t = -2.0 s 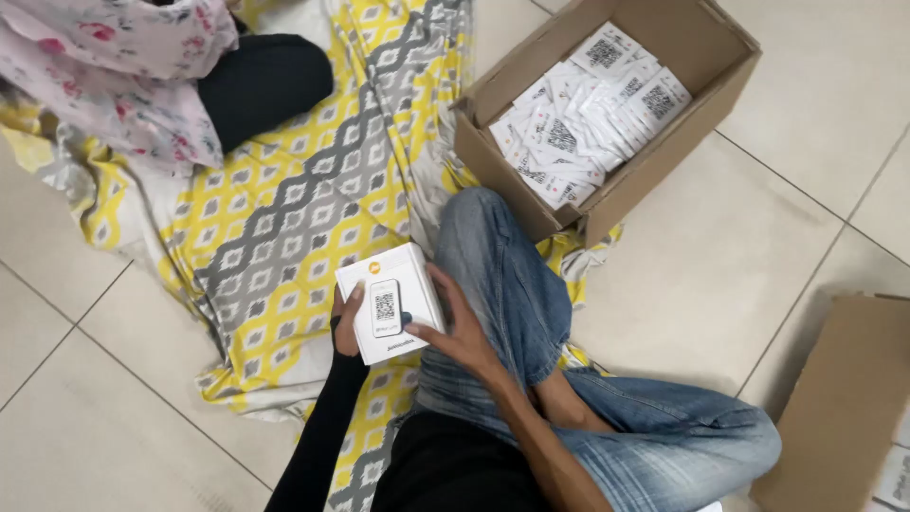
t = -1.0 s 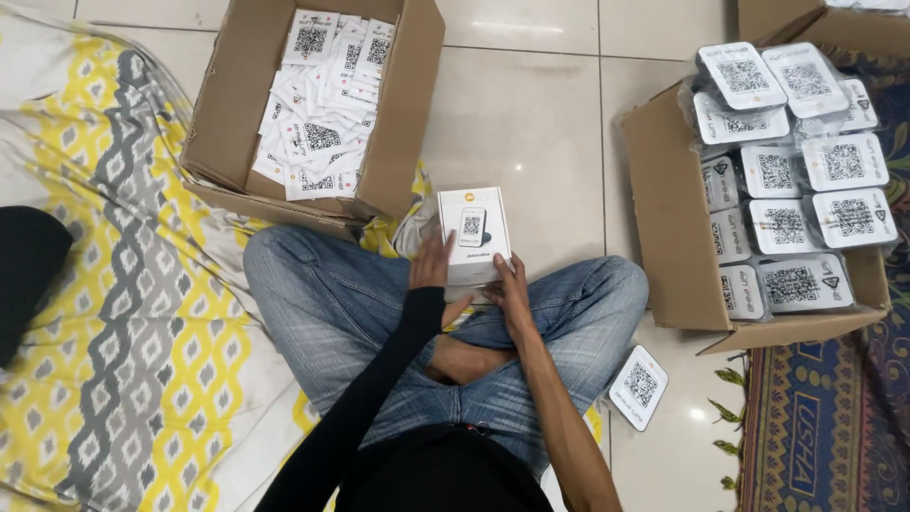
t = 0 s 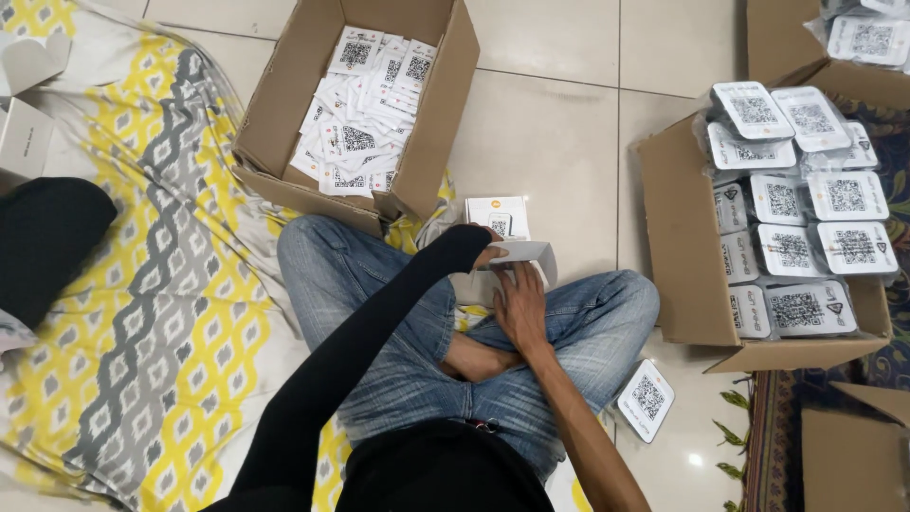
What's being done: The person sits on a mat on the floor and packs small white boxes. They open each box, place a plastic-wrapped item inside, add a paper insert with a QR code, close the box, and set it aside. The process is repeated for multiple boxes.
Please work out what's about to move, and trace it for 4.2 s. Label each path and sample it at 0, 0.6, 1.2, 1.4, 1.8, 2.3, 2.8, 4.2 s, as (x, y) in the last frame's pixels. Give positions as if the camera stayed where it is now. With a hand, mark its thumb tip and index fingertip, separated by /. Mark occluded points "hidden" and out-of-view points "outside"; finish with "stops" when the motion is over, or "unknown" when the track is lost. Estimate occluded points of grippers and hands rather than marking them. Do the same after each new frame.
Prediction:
small white product box: (503, 239) (501, 226) (496, 220) (500, 220) (498, 218) (510, 216) (514, 211) (499, 233)
left hand: (502, 254)/(497, 243) (498, 155)/(513, 121) (490, 272)/(497, 235) (487, 269)/(494, 241) (489, 242)/(500, 224) (497, 237)/(501, 229) (497, 264)/(507, 231) (482, 259)/(502, 212)
right hand: (498, 292)/(500, 267) (490, 301)/(492, 262) (499, 305)/(497, 275) (501, 303)/(500, 272) (494, 291)/(496, 266) (491, 285)/(485, 254) (508, 269)/(515, 262) (510, 283)/(522, 233)

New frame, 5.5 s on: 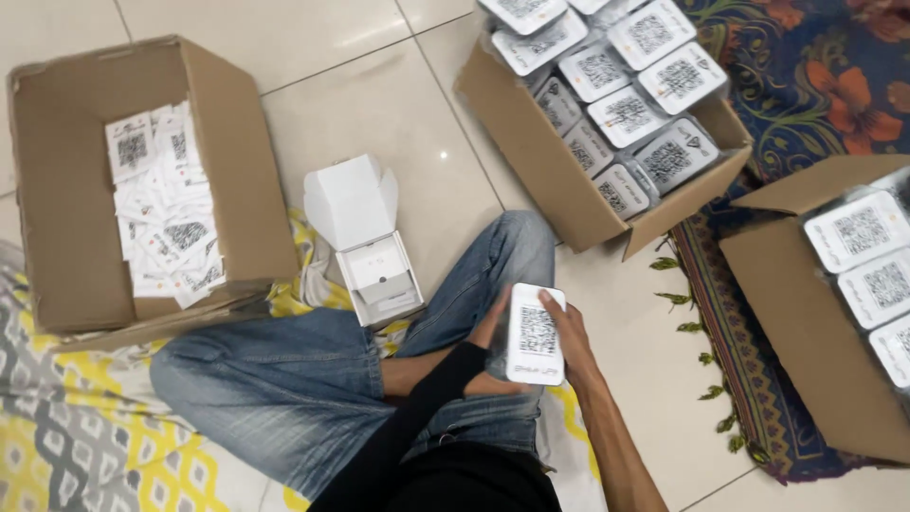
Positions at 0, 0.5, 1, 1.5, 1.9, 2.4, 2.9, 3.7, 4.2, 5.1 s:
small white product box: (370, 256) (370, 256) (370, 256) (370, 256) (370, 256) (370, 256) (370, 256) (370, 256) (338, 231) (348, 244)
plastic-wrapped QR device: (533, 334) (369, 292) (352, 253) (346, 249) (330, 246) (280, 256) (280, 256) hidden hidden hidden
paper QR code insert: (183, 238) (183, 238) (183, 238) (183, 238) (183, 238) (159, 226) (100, 251) (319, 250) (252, 274) (252, 274)
left hand: (524, 389)/(504, 287) (380, 328)/(345, 277) (364, 301)/(340, 246) (350, 287)/(337, 246) (345, 295)/(329, 251) (179, 229)/(130, 206) (139, 243)/(129, 243) (336, 249)/(320, 252) (323, 244)/(297, 207) (363, 286)/(305, 224)
right hand: (552, 294)/(535, 305) (399, 335)/(378, 262) (393, 290)/(368, 237) (403, 279)/(374, 240) (389, 273)/(369, 250) (179, 266)/(172, 258) (172, 276)/(162, 272) (376, 241)/(398, 235) (361, 211)/(342, 182) (379, 278)/(362, 192)

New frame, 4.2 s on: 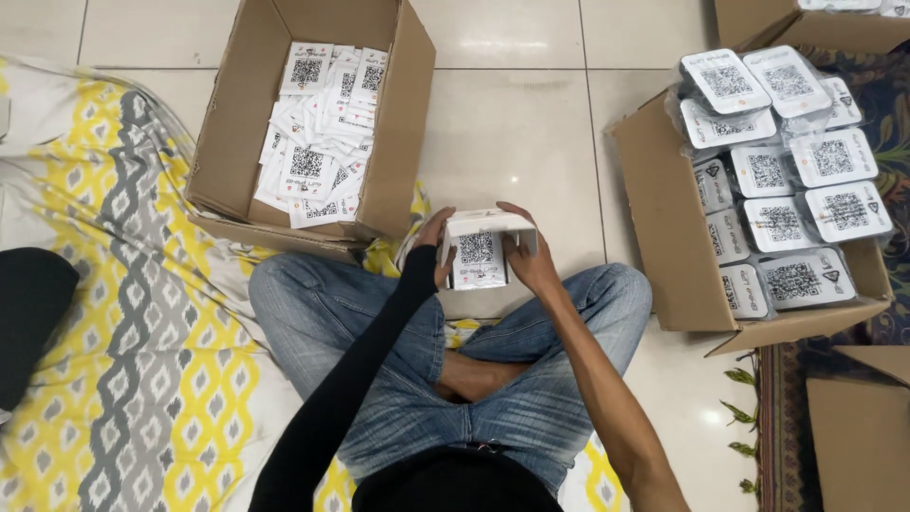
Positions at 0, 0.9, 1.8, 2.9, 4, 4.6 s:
small white product box: (481, 245) (483, 259) (480, 264) (492, 231) hidden hidden
left hand: (452, 248)/(449, 208) (469, 299)/(451, 226) (425, 287)/(459, 250) (457, 274)/(474, 227) (444, 333)/(444, 305) (304, 342)/(284, 311)
right hand: (505, 235)/(501, 203) (491, 300)/(514, 220) (541, 283)/(502, 254) (509, 272)/(507, 241) (456, 311)/(447, 288) (293, 365)/(271, 337)

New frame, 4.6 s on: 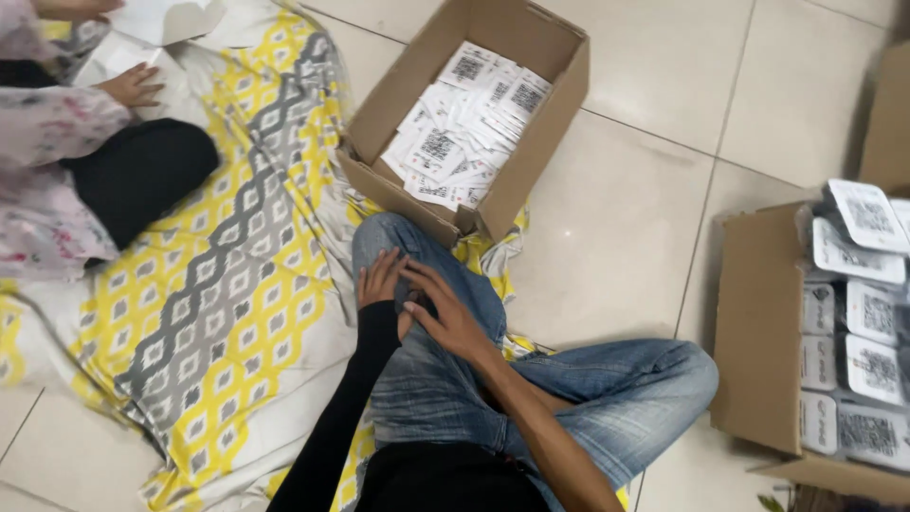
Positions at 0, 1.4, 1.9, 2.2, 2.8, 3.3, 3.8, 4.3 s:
plastic-wrapped QR device: (874, 370) (649, 395) (576, 397) (560, 398) (550, 335) (514, 344) (523, 331) (584, 363)
left hand: (411, 291)/(407, 257) (656, 422)/(673, 367) (568, 410)/(577, 389) (553, 405)/(560, 395) (554, 344)/(567, 338) (530, 334)/(535, 324) (522, 314)/(532, 298) (584, 335)/(573, 317)
right hand: (409, 306)/(402, 273) (644, 420)/(658, 408) (592, 422)/(592, 395) (604, 439)/(588, 401) (591, 359)/(580, 340) (522, 342)/(525, 324) (533, 342)/(535, 316) (611, 391)/(663, 371)

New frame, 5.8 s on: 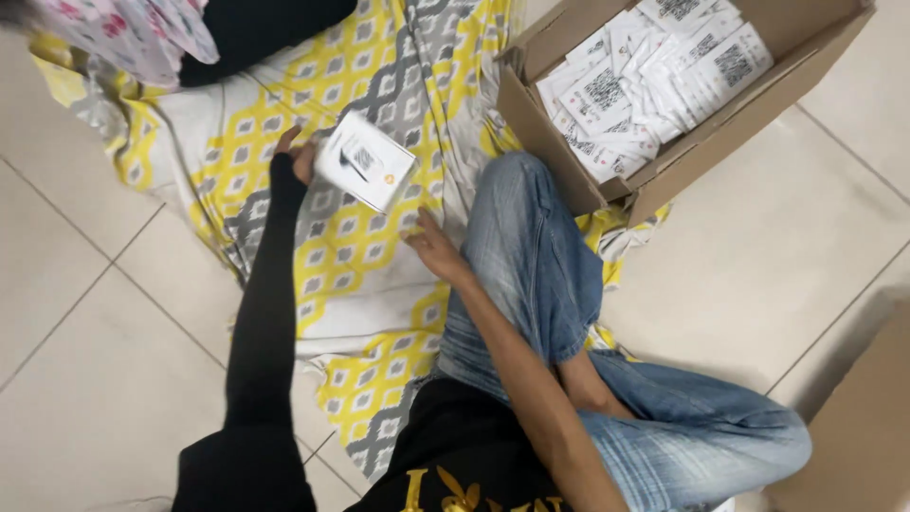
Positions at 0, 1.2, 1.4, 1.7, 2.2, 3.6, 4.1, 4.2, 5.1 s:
small white product box: (364, 161) (718, 311) (737, 306) (747, 306) (765, 318) (733, 279) (723, 277) (718, 274) (710, 270)
left hand: (313, 142)/(302, 128) (645, 307)/(640, 265) (652, 347)/(700, 299) (653, 329)/(726, 310) (699, 313)/(704, 302) (645, 296)/(679, 277) (661, 277)/(695, 269) (654, 278)/(698, 269) (651, 287)/(675, 279)
right hand: (407, 236)/(420, 207) (698, 331)/(707, 313) (704, 321)/(694, 307) (709, 358)/(700, 336) (670, 366)/(717, 338) (651, 347)/(678, 315) (664, 338)/(683, 321) (660, 331)/(678, 311) (702, 305)/(715, 292)

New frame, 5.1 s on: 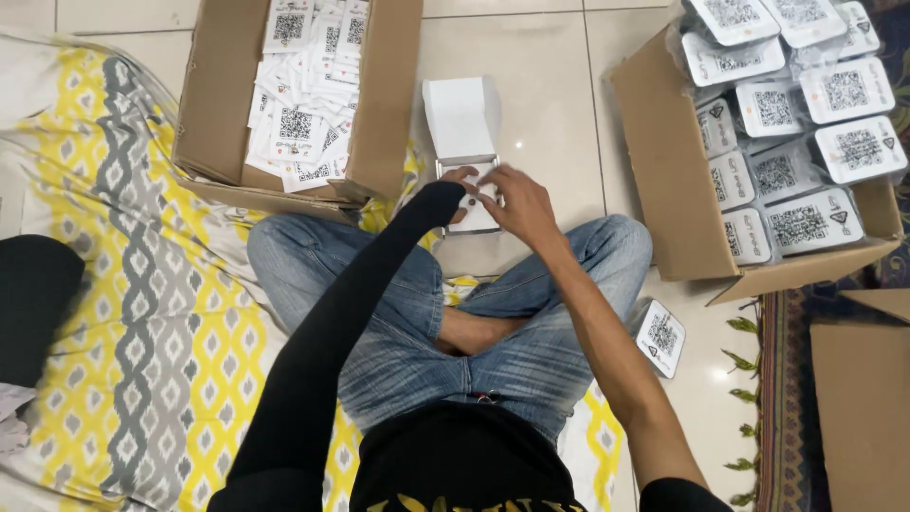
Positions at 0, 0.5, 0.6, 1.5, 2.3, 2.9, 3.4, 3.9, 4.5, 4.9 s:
plastic-wrapped QR device: (658, 337) (658, 337) (658, 337) (665, 326) (533, 291) (476, 227) (482, 202) (468, 209) stops
small white product box: (465, 174) (466, 202) (466, 203) (478, 183) stops
paper QR code insert: (294, 128) (294, 128) (294, 128) (294, 128) (294, 128) (294, 128) (294, 128) (294, 128) (291, 131) (271, 121)
left hand: (464, 215)/(475, 195) (458, 242)/(459, 185) (461, 242)/(462, 187) (638, 336)/(647, 278) (522, 341)/(507, 249) (471, 274)/(452, 200) (471, 247)/(473, 207) (436, 202)/(438, 186) (316, 170)/(263, 136) (263, 152)/(261, 152)
right hand: (481, 203)/(483, 186) (479, 240)/(467, 187) (479, 243)/(468, 190) (692, 345)/(702, 337) (545, 271)/(541, 266) (494, 265)/(496, 211) (504, 238)/(502, 208) (455, 196)/(454, 188) (314, 175)/(321, 167) (302, 128)/(302, 113)

